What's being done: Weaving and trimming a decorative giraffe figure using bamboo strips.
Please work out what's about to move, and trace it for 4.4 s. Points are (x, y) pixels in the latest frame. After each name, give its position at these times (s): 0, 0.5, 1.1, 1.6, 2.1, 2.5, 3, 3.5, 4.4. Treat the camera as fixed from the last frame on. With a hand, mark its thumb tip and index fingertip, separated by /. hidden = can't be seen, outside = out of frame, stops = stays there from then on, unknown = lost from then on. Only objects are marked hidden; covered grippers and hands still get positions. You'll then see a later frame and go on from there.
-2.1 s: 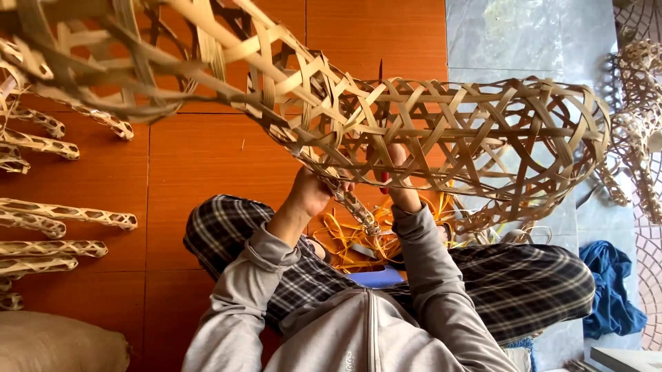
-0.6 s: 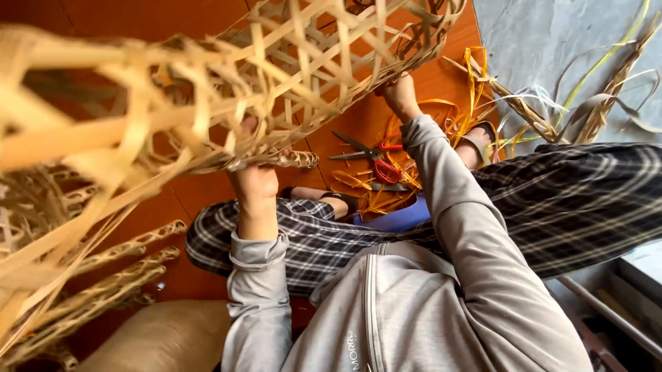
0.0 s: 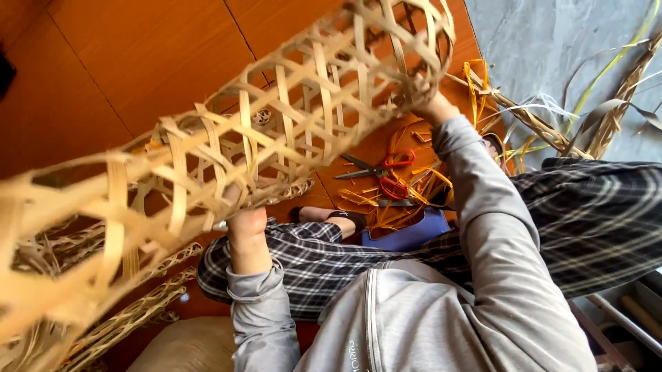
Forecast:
woven bamboo giraffe figure: (238, 155) (272, 156) (255, 102) (250, 103) (262, 107) (252, 112) (260, 95) (277, 158) (275, 144)
long yellow binding strip: hidden hidden hidden hidden hidden (410, 137) (361, 152) (393, 132) (358, 201)
left hand: (239, 178)/(249, 165) (249, 202)/(260, 174) (232, 155)/(242, 142) (235, 164)/(242, 159) (233, 165)/(249, 154) (223, 170)/(242, 153) (228, 169)/(249, 156) (242, 151)/(258, 155) (218, 173)/(256, 160)
right hand: (403, 89)/(397, 82) (401, 34)/(398, 18) (405, 50)/(400, 36) (378, 101)/(389, 86) (381, 99)/(398, 70) (374, 158)/(386, 157) (360, 148)/(361, 148) (365, 158)/(364, 151) (270, 206)/(272, 201)

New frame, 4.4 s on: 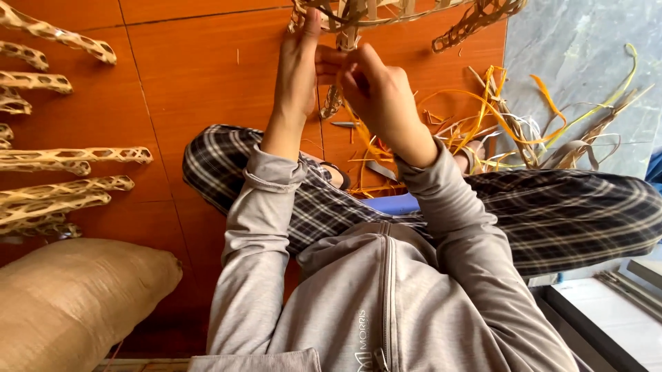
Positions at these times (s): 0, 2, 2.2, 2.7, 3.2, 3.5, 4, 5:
woven bamboo giraffe figure: (378, 8) hidden (348, 50) outside outside outside outside outside
long yellow binding strip: (445, 95) (485, 102) (453, 67) (450, 40) (491, 108) (433, 239) (501, 102) (572, 210)
right hand: (341, 79)/(348, 71) (418, 72)/(418, 79) (467, 75)/(473, 69) (466, 54)/(477, 55) outside outside outside (379, 1)/outside

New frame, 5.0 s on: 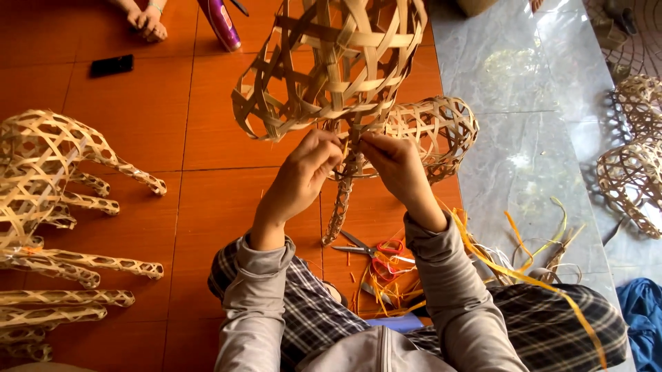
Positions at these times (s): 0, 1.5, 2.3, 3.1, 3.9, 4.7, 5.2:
woven bamboo giraffe figure: (383, 119) (411, 101) (387, 108) (376, 102) (360, 104) (374, 106) (381, 107)
long yellow binding strip: (486, 260) (383, 139) (322, 182) (387, 202) (438, 184) (440, 189) (483, 204)
left hand: (341, 155)/(338, 156) (353, 135)/(349, 136) (349, 140)/(340, 144) (366, 130)/(358, 123) (354, 130)/(349, 125) (345, 122)/(315, 95) (350, 123)/(342, 113)
right hand: (363, 144)/(360, 139) (362, 143)/(366, 124) (381, 123)/(390, 127) (362, 128)/(366, 119) (371, 136)/(353, 118) (352, 125)/(348, 113) (354, 119)/(349, 114)

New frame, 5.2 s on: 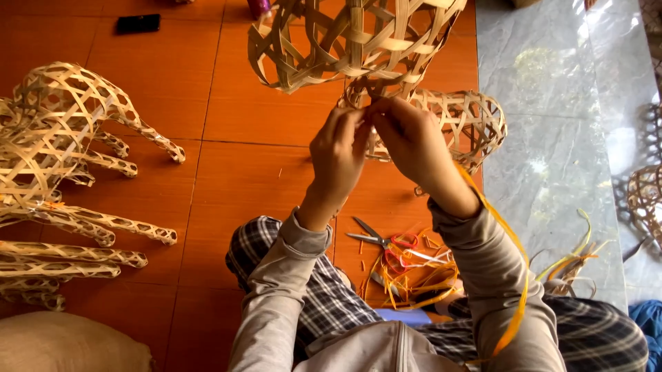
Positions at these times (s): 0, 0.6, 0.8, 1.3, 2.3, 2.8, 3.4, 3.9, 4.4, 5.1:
red-handled scissors: (384, 243) (384, 243) (384, 243) (387, 234) (421, 208) (381, 139) (406, 232) (420, 203) stops
long yellow binding strip: (502, 222) (427, 226) (402, 214) (410, 206) (400, 218) (419, 228) (361, 205) (375, 200) (392, 180) (374, 221)
left hand: (371, 121)/(364, 109) (362, 109)/(359, 114) (357, 99)/(349, 103) (343, 103)/(339, 108) (336, 98)/(338, 104) (340, 102)/(338, 107) (338, 106)/(339, 114) (365, 197)/(368, 193) (356, 146)/(342, 131) (363, 142)/(353, 138)
right hand: (377, 117)/(372, 111) (348, 162)/(349, 141) (336, 217)/(334, 200) (396, 242)/(394, 233) (420, 232)/(414, 211) (387, 159)/(368, 154) (402, 238)/(398, 239) (378, 203)/(369, 189) (396, 187)/(388, 182) (371, 193)/(372, 188)

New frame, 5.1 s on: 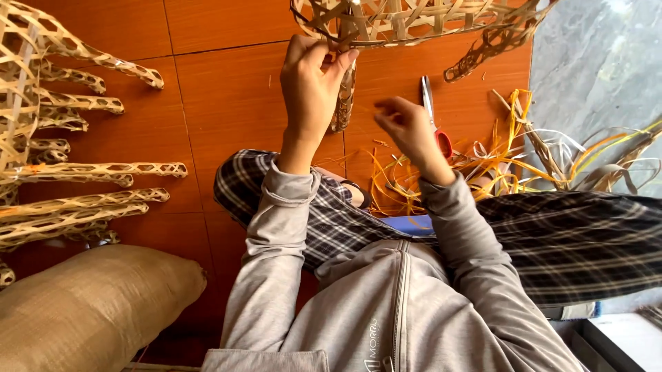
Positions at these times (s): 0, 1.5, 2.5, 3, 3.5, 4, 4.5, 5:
woven bamboo giraffe figure: (388, 16) outside outside outside (423, 7) (395, 5) (392, 16) (374, 18)
long yellow binding strip: (378, 155) (375, 88) (368, 83) (484, 205) (489, 212) (371, 83) (369, 79) (354, 74)
left hand: (353, 50)/(340, 45) (348, 67)/(333, 59) (347, 69)/(332, 41) (334, 64)/(341, 39) (321, 59)/(321, 61) (363, 81)/(358, 78) (368, 81)/(362, 75) (363, 71)/(356, 67)
right hand: (377, 113)/(379, 106) (388, 105)/(396, 106) (367, 87)/(373, 83) (365, 77)/(371, 71) (378, 67)/(388, 68) (370, 85)/(377, 85) (375, 76)/(366, 66) (369, 71)/(359, 48)

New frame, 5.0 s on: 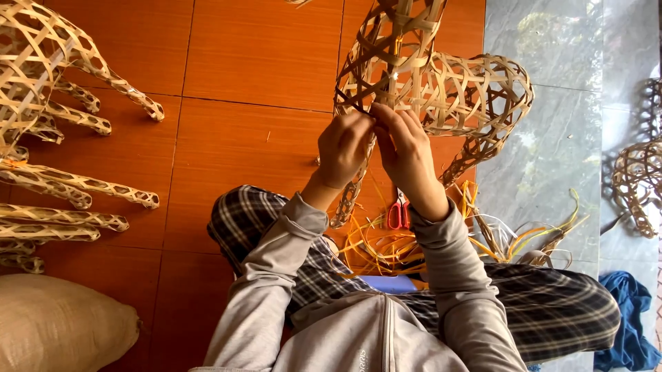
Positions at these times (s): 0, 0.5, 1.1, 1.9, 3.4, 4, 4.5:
woven bamboo giraffe figure: (414, 88) (417, 80) (428, 83) (421, 89) (421, 82) (425, 88) (425, 88)
long yellow binding strip: (367, 129) (342, 173) (336, 181) (374, 147) (422, 188) (404, 205) (374, 210)
left hand: (373, 129)/(369, 124) (351, 120)/(347, 120) (365, 132)/(362, 141) (365, 139)/(365, 129) (366, 135)/(358, 123) (362, 128)/(360, 136) (371, 134)/(362, 141)
right hand: (378, 129)/(376, 110) (386, 125)/(391, 125) (383, 133)/(379, 131) (367, 156)/(372, 150) (366, 130)/(365, 127) (362, 157)/(364, 150) (339, 196)/(359, 174)

